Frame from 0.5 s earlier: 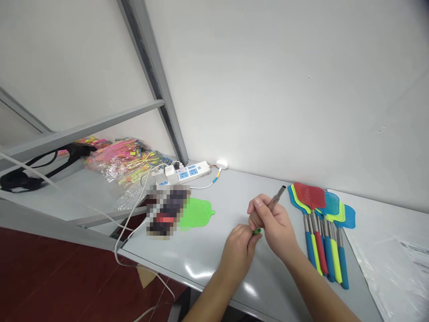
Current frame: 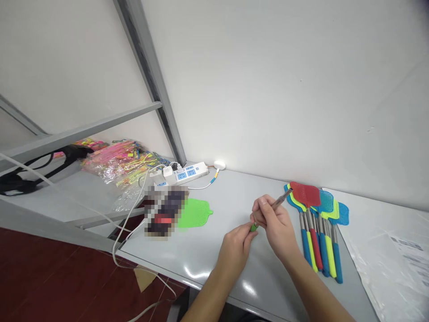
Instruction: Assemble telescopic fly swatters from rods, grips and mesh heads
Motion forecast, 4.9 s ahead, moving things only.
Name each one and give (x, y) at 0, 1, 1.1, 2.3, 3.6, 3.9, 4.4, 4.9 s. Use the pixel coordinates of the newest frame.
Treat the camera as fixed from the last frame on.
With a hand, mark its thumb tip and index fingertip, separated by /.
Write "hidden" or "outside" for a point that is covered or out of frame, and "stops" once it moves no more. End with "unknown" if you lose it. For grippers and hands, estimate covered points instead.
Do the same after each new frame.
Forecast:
telescopic metal rod: (273, 206) (259, 223) (260, 220) (266, 242) outside outside outside outside
green mesh swatter head: (194, 213) (194, 213) (194, 213) (225, 226) (256, 283) (245, 297) (256, 305) (264, 286)
left hand: (253, 232)/(258, 233) (251, 238)/(255, 246) (250, 238)/(255, 247) (239, 246)/(243, 239) (288, 320)/(289, 299) outside/(292, 311) outside outside
right hand: (260, 199)/(254, 213) (253, 210)/(255, 227) (251, 211)/(254, 229) (270, 250)/(260, 242) outside outside outside outside

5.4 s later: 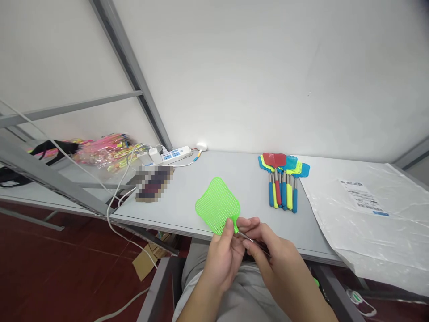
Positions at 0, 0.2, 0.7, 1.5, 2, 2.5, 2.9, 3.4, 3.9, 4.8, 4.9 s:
telescopic metal rod: (252, 241) (252, 242) (255, 239) (224, 230) (219, 237) (226, 235) (224, 234) (221, 234) (235, 231) (251, 207) (247, 200)
green handle grip: (316, 284) (317, 286) (323, 290) (253, 251) (252, 257) (255, 252) (273, 255) (298, 259) (329, 263) (367, 258) (351, 260)
green mesh swatter head: (218, 206) (212, 208) (218, 212) (187, 207) (170, 207) (173, 203) (199, 225) (112, 221) (135, 208) (127, 161) (132, 142)
left hand: (230, 219)/(245, 223) (231, 220)/(245, 224) (241, 226)/(254, 226) (206, 209)/(220, 213) (197, 217)/(215, 224) (210, 222)/(231, 217) (242, 237)/(260, 230) (165, 222)/(183, 218) (210, 222)/(226, 227) (231, 196)/(247, 202) (231, 186)/(244, 194)
right hand: (249, 241)/(243, 239) (250, 241)/(243, 241) (250, 239)/(244, 235) (244, 252)/(250, 265) (241, 250)/(242, 266) (243, 249)/(242, 260) (246, 246)/(239, 250) (265, 246)/(264, 251) (256, 242)/(255, 244) (281, 227)/(276, 218) (276, 221)/(271, 213)

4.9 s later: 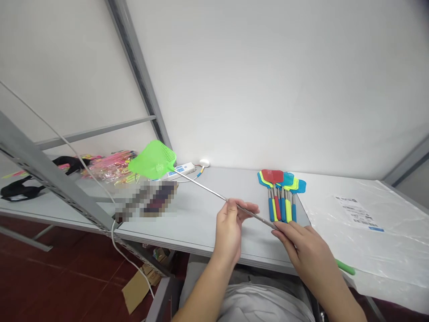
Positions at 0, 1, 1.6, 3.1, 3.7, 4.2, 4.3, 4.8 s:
telescopic metal rod: (249, 213) (266, 189) (289, 209) (281, 213) (251, 180) (241, 197) (239, 182) (224, 186)
green handle grip: (343, 267) (421, 253) outside hidden (288, 169) (314, 200) (298, 182) (248, 188)
green mesh swatter head: (153, 161) (177, 137) (167, 183) (171, 191) (193, 170) (187, 171) (195, 161) (195, 178)
left hand: (235, 199)/(247, 207) (239, 170)/(249, 173) (248, 197)/(256, 201) (183, 194)/(187, 185) (204, 175)/(213, 171) (193, 175)/(196, 167) (189, 175)/(193, 167) (209, 177)/(214, 177)
right hand: (277, 234)/(272, 226) (334, 224)/(330, 220) (359, 230)/(391, 233) unknown

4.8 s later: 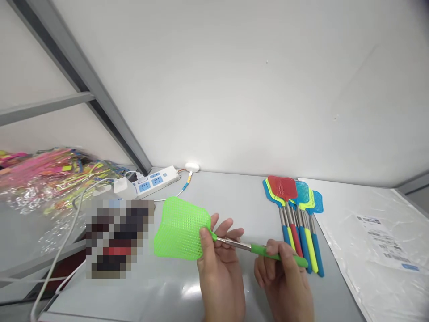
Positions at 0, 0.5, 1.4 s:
telescopic metal rod: (234, 243) (287, 220) (302, 209)
green handle grip: (280, 255) (305, 255) (302, 239)
green mesh swatter head: (182, 229) (265, 175) (306, 187)
left hand: (207, 229)/(215, 218) (278, 192)/(290, 206) (301, 207)/(285, 206)
right hand: (280, 244)/(266, 257) (299, 258)/(292, 232) (308, 230)/(300, 224)

